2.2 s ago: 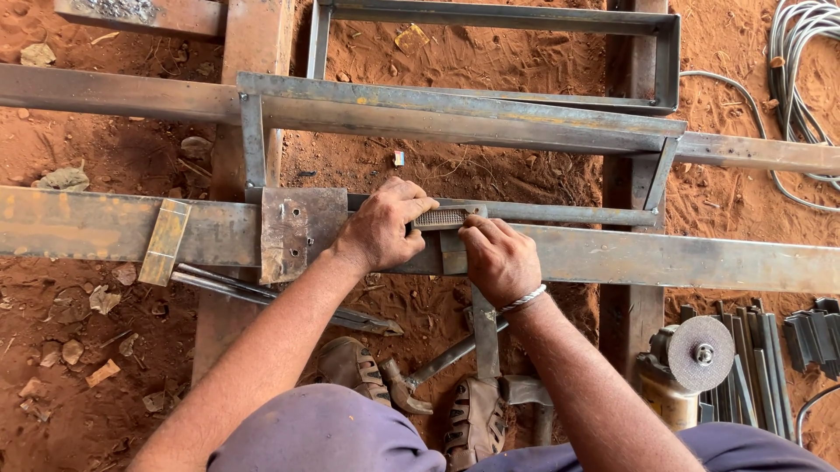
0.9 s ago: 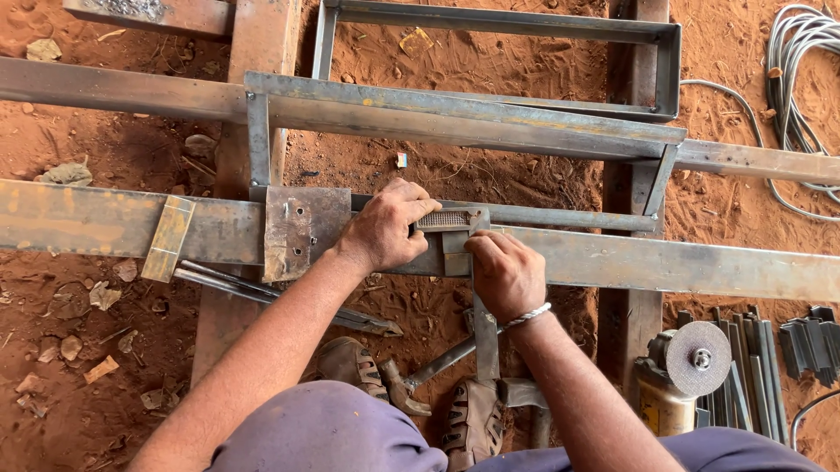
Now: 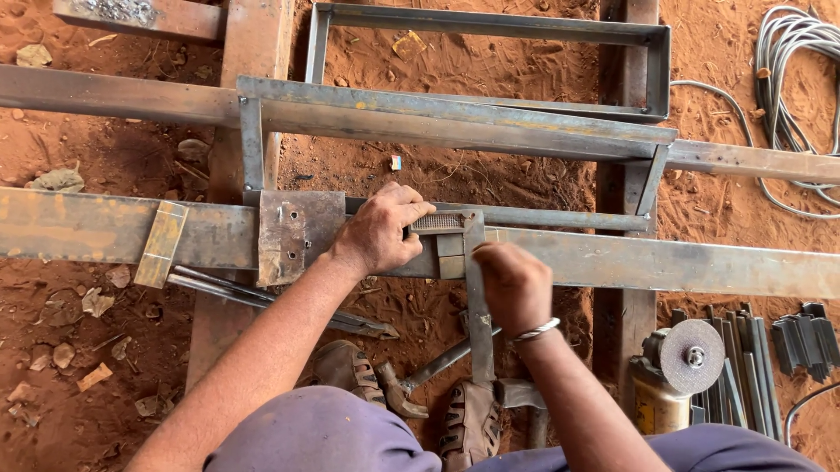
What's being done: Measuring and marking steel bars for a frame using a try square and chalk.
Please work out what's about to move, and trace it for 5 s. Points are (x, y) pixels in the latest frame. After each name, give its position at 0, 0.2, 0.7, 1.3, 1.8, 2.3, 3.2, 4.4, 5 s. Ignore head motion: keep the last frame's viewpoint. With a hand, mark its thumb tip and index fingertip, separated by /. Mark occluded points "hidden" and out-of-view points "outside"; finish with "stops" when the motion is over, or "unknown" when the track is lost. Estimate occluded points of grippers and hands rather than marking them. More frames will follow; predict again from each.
steel try square: (475, 260) (475, 260) (496, 255) (588, 283) (571, 271) (548, 286) stops
small white chalk: hidden (512, 240) hidden hidden hidden (614, 282) outside outside (738, 433)
short flat steel piece: (451, 245) (451, 245) (451, 245) (477, 238) (476, 235) (505, 216) outside outside (452, 310)
left hand: (408, 233)/(430, 209) (406, 232)/(427, 209) (425, 196)/(432, 184) (447, 244)/(451, 226) (449, 235)/(448, 219) (482, 175)/(477, 172) outside outside (348, 259)/(348, 247)
right hand: (479, 250)/(472, 256) (516, 238)/(515, 236) (547, 234)/(533, 246) (573, 280)/(560, 302) (565, 277)/(539, 289) (655, 285)/(659, 278) outside outside (768, 458)/(758, 448)

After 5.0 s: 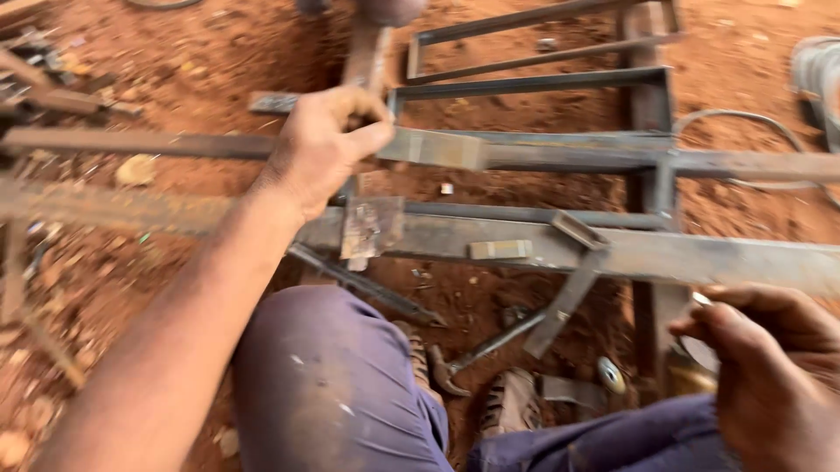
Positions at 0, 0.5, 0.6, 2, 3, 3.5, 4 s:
small white chalk: (700, 299) (559, 290) (559, 295) (710, 188) hidden hidden hidden
short flat steel piece: (433, 148) (273, 212) (277, 214) (301, 188) stops
short flat steel piece: (500, 249) (500, 249) (500, 249) (500, 249) (525, 216) (521, 213) (527, 205)
short flat steel piece: hidden hidden hidden (285, 210) (528, 196) (523, 196) (528, 191)
left hand: (388, 131)/(390, 129) (255, 224)/(251, 222) (258, 229)/(256, 228) (252, 185)/(253, 186) (496, 212)/(493, 184) (492, 236)/(490, 194) (492, 232)/(491, 204)
right hand: (727, 316)/(721, 312) (574, 303)/(570, 287) (574, 305)/(570, 293) (740, 156)/(738, 163) (550, 219)/(559, 195) (543, 234)/(550, 196) (550, 225)/(554, 213)

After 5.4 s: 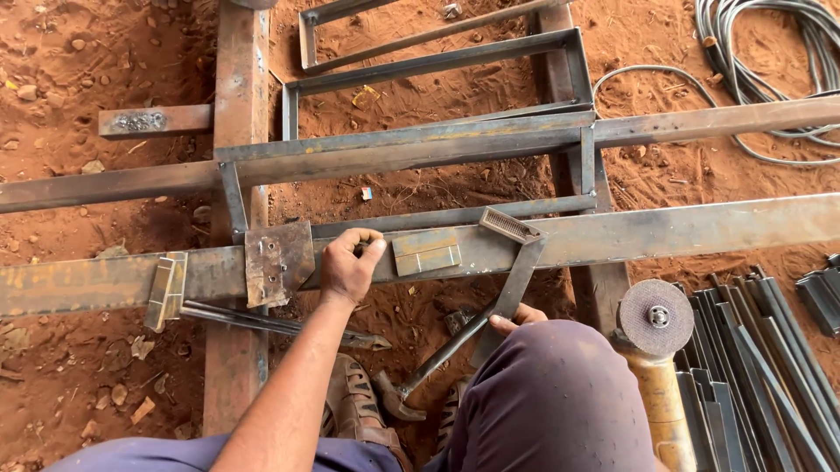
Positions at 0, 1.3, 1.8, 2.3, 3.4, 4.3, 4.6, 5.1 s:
steel try square: (522, 269) (468, 254) (472, 254) (473, 256) stops
left hand: (379, 243)/(379, 240) (427, 228)/(425, 206) (430, 235)/(427, 209) (437, 252)/(424, 226) (441, 278)/(422, 233) (441, 278)/(422, 235) (443, 279)/(422, 233) (421, 217)/(426, 214)
right hand: (504, 306)/(509, 306) (475, 297)/(472, 309) (485, 295)/(482, 308) (479, 300)/(478, 311) (484, 294)/(479, 306) (513, 288)/(509, 294) (493, 311)/(491, 310) (501, 310)/(494, 301)

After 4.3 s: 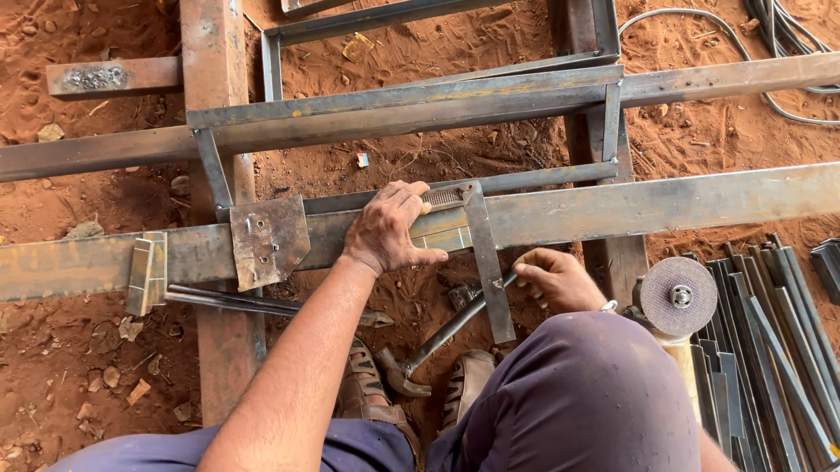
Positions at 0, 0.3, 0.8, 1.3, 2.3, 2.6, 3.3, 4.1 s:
steel try square: (482, 233) (482, 233) (484, 231) (454, 237) stops
small white chalk: hidden (498, 281) (506, 279) (471, 288) stops
left hand: (444, 260)/(423, 212) (447, 261)/(422, 210) (422, 195)/(427, 189) (431, 255)/(410, 192) (425, 265)/(417, 201) (425, 264)/(418, 201) (426, 263)/(423, 201) (426, 265)/(428, 204)
right hand: (521, 267)/(516, 273) (499, 292)/(496, 289) (508, 291)/(499, 280) (472, 301)/(461, 291) (473, 306)/(463, 297) stops

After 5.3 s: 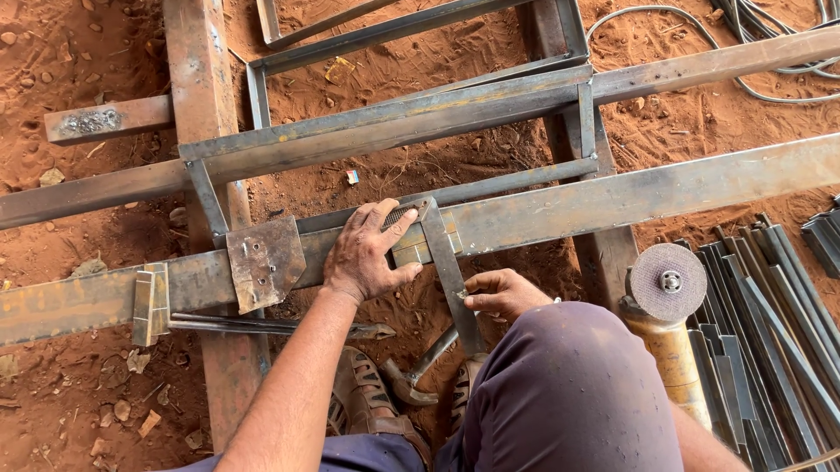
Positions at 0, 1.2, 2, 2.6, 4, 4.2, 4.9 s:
left hand: (416, 269)/(412, 213) (376, 232)/(393, 207) (386, 239)/(397, 221) (415, 268)/(404, 221) stops
right hand: (467, 303)/(457, 295) (464, 300)/(455, 289) (480, 292)/(471, 284) (499, 264)/(494, 257) (445, 232)/(454, 237) (455, 251)/(455, 256) (444, 231)/(443, 228)

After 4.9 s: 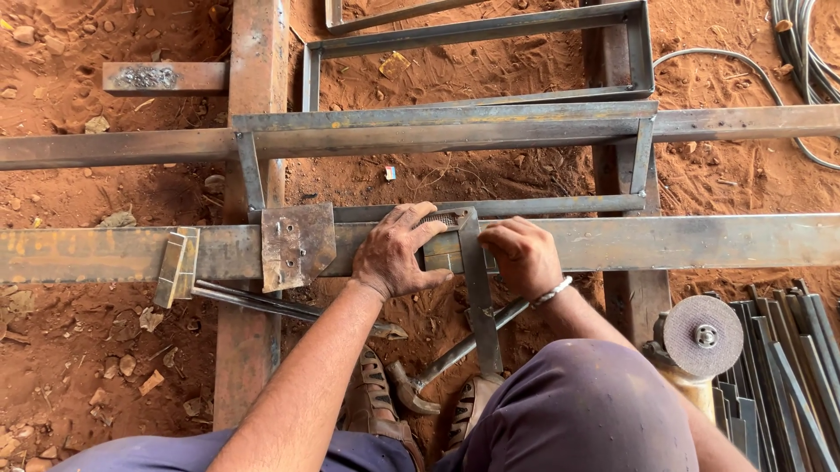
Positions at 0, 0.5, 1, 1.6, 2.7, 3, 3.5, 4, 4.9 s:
steel try square: (472, 257) (474, 257) (473, 256) (484, 244) (478, 231) (472, 232) stops
small white chalk: hidden hidden (513, 278) hidden hidden (486, 288) stops
left hand: (449, 274)/(443, 226) (454, 273)/(443, 224) (449, 273)/(444, 225) (417, 231)/(428, 183) (417, 217)/(420, 185) (411, 214)/(415, 186) stops
right hand: (483, 241)/(483, 237) (483, 223)/(484, 220) (523, 277)/(518, 269) (750, 217)/(714, 225) (488, 300)/(497, 285) (483, 303)/(491, 286) stops

